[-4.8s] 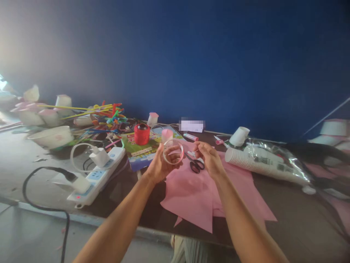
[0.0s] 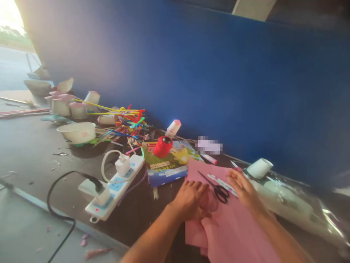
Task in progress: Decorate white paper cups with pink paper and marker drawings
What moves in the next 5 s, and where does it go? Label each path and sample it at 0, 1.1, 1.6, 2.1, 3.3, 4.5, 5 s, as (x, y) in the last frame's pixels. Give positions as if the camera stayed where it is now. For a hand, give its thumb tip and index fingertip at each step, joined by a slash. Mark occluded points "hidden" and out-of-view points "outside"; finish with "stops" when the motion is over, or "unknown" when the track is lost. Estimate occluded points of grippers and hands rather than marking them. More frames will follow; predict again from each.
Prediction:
roll of tape: (208, 201) (196, 180) (199, 186) stops
glue stick: (209, 158) (209, 158) (209, 158) (206, 154) (242, 159) (232, 161) (232, 161)
left hand: (213, 218)/(209, 185) (199, 187)/(196, 168) (200, 188)/(197, 173) (196, 178)/(194, 174) (195, 176)/(193, 174) (193, 177)/(193, 177) (196, 178)/(195, 178)
right hand: (226, 176)/(225, 169) (222, 185)/(218, 174) (220, 175)/(215, 169) (210, 157)/(210, 154) (236, 160)/(236, 159) (222, 195)/(217, 188) (254, 177)/(250, 176)

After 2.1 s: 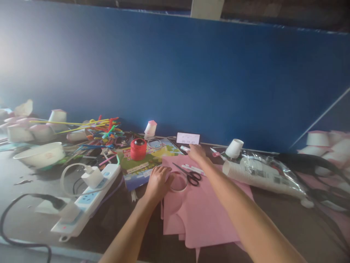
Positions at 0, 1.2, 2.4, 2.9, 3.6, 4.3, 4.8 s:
glue stick: (186, 149) (215, 145) (208, 149) stops
plain white paper cup: hidden hidden hidden (230, 167) (227, 164) (188, 162) (163, 165)
left hand: (173, 174)/(172, 170) (172, 172)/(172, 170) (171, 174)/(173, 173) (174, 174)/(174, 174) (173, 173)/(174, 174) (169, 168)/(175, 158) (157, 160)/(168, 159)
right hand: (189, 151)/(189, 148) (210, 148)/(210, 147) (200, 183)/(195, 178) (226, 159)/(224, 159) (224, 161)/(223, 162) (194, 169)/(196, 171) (199, 170)/(193, 166)

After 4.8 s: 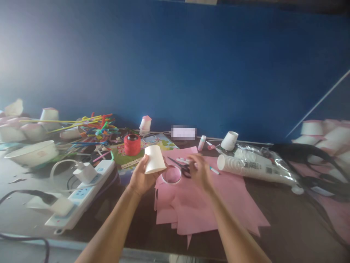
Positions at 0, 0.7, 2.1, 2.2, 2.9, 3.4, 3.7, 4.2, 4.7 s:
plain white paper cup: (155, 159) (161, 163) (155, 150) (157, 151) (167, 159) (170, 161) (172, 163) stops
white marker with pink tip: (184, 160) (193, 160) (217, 151) (220, 153) (195, 153) (201, 154) (203, 150) (204, 155) (203, 155)
left hand: (149, 155)/(160, 153) (153, 157)/(165, 157) (150, 147)/(157, 143) unknown
right hand: (191, 163)/(186, 159) (195, 165)/(192, 162) (210, 150)/(207, 148) (212, 150)/(210, 147) (187, 154)/(185, 144) (196, 151)/(192, 152) (193, 150)/(191, 153) (188, 153)/(185, 156) (187, 154)/(184, 157)

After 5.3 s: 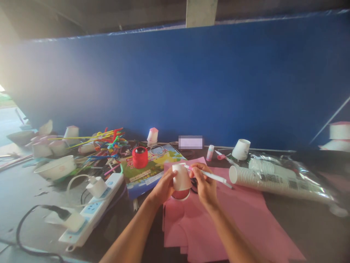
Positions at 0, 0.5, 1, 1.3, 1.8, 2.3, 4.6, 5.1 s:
plain white paper cup: (181, 177) (184, 175) (183, 175) (182, 177) (182, 175) (182, 176) hidden (172, 167)
white marker with pink tip: (207, 174) (209, 171) (210, 169) (209, 171) (206, 174) (205, 175) (216, 179) hidden
left hand: (177, 170)/(184, 166) (177, 169)/(185, 166) (181, 174)/(186, 167) stops
right hand: (195, 167)/(191, 169) (199, 164)/(196, 165) (202, 163)/(199, 164) (199, 165)/(196, 166) (194, 167)/(191, 169) (193, 168)/(190, 169) (217, 182)/(207, 169) (208, 177)/(204, 175)

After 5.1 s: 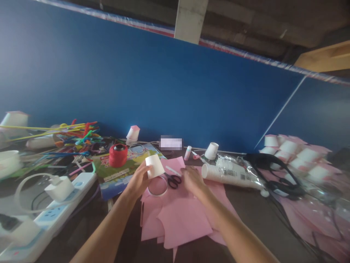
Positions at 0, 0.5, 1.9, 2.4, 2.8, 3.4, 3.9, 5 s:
plain white paper cup: (154, 166) hidden (154, 167) (155, 169) (154, 167) (152, 166) (151, 166) (145, 162)
white marker with pink tip: (199, 157) (199, 157) (199, 157) (196, 156) (189, 155) (170, 171) (160, 180) (155, 187)
slim white marker: (173, 172) (163, 160) hidden hidden (208, 156) hidden hidden hidden
right hand: (185, 175)/(181, 173) (172, 169)/(166, 171) unknown

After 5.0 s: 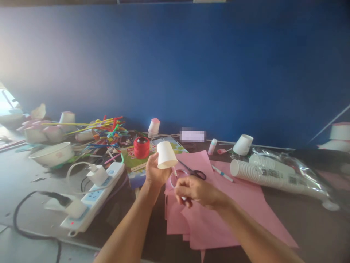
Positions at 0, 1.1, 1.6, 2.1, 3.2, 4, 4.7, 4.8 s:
plain white paper cup: (166, 155) (174, 161) (187, 168) stops
white marker with pink tip: (179, 186) (203, 160) (233, 168) (224, 180) (220, 180) (222, 180) (225, 177) (225, 177)
left hand: (156, 153)/(164, 148) (166, 159)/(180, 154) (182, 165)/(189, 158) (190, 170)/(192, 161) stops
right hand: (173, 191)/(180, 198) (195, 163)/(200, 167) (205, 162)/(201, 156) (202, 170)/(198, 165) (198, 173)/(194, 167) (200, 171)/(196, 167) (202, 169)/(198, 165) (202, 168)/(198, 165)

